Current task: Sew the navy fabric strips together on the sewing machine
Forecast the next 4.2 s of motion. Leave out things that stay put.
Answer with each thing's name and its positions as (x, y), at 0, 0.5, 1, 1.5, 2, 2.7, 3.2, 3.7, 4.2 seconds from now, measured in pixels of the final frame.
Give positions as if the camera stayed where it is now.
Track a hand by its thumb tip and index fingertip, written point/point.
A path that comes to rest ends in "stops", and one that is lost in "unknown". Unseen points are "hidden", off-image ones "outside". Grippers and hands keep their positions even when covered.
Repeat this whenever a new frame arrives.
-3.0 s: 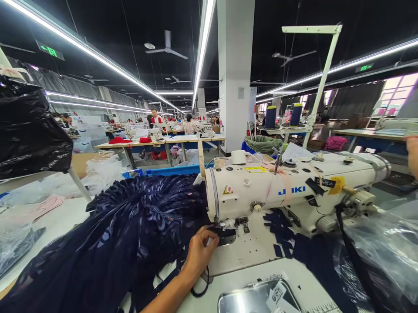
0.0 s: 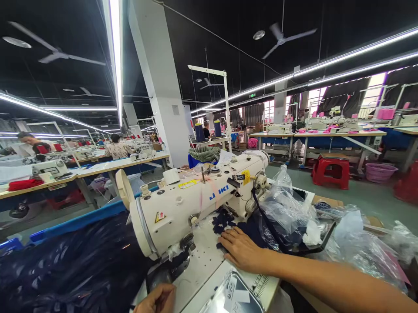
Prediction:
small navy fabric tab: hidden hidden (223, 228) (201, 254) (179, 287) (161, 291) (165, 279) stops
navy garment with straps: hidden hidden (132, 285) outside outside outside outside outside (126, 312)
right hand: (224, 255)/(218, 241) (229, 220)/(222, 217) (228, 237)/(232, 238) (204, 262)/(210, 269) (188, 293)/(191, 294) (227, 262)/(220, 259) (240, 232)/(236, 233) (181, 261)/(174, 263) (181, 264)/(174, 266)

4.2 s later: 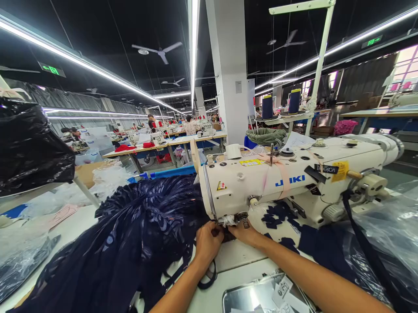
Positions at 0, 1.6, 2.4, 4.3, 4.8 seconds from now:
navy garment with straps: (191, 237) (191, 236) (191, 236) (192, 221) (193, 221)

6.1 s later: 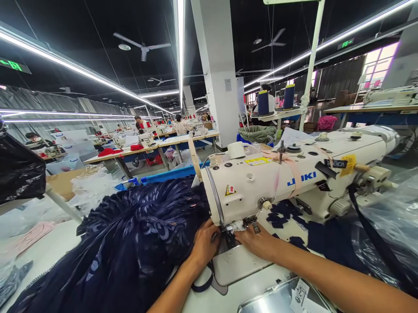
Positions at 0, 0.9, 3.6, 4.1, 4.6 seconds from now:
navy garment with straps: (195, 226) (195, 226) (196, 217) (198, 217) (200, 222)
left hand: (216, 234)/(222, 239) (215, 235)/(221, 238) (210, 227)/(218, 223) (217, 232)/(221, 232) (215, 230)/(219, 234)

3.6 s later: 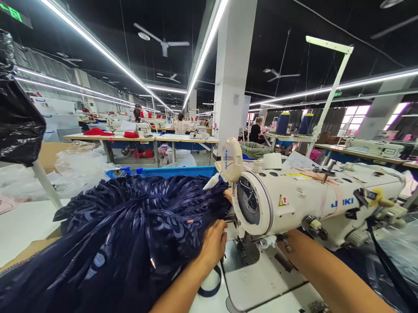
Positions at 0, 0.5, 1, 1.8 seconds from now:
navy garment with straps: (206, 222) (207, 222) (211, 227) (207, 239)
left hand: (222, 235)/(230, 232) (228, 241)/(232, 242) (228, 239)/(233, 245) (230, 250)/(236, 257)

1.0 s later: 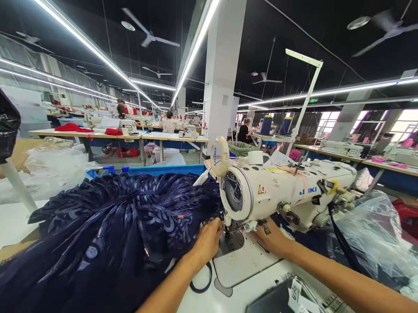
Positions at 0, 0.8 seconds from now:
navy garment with straps: (201, 221) (197, 231)
left hand: (216, 231)/(221, 235) (218, 240)/(224, 245)
right hand: (254, 232)/(249, 231) (371, 164)/(374, 169)

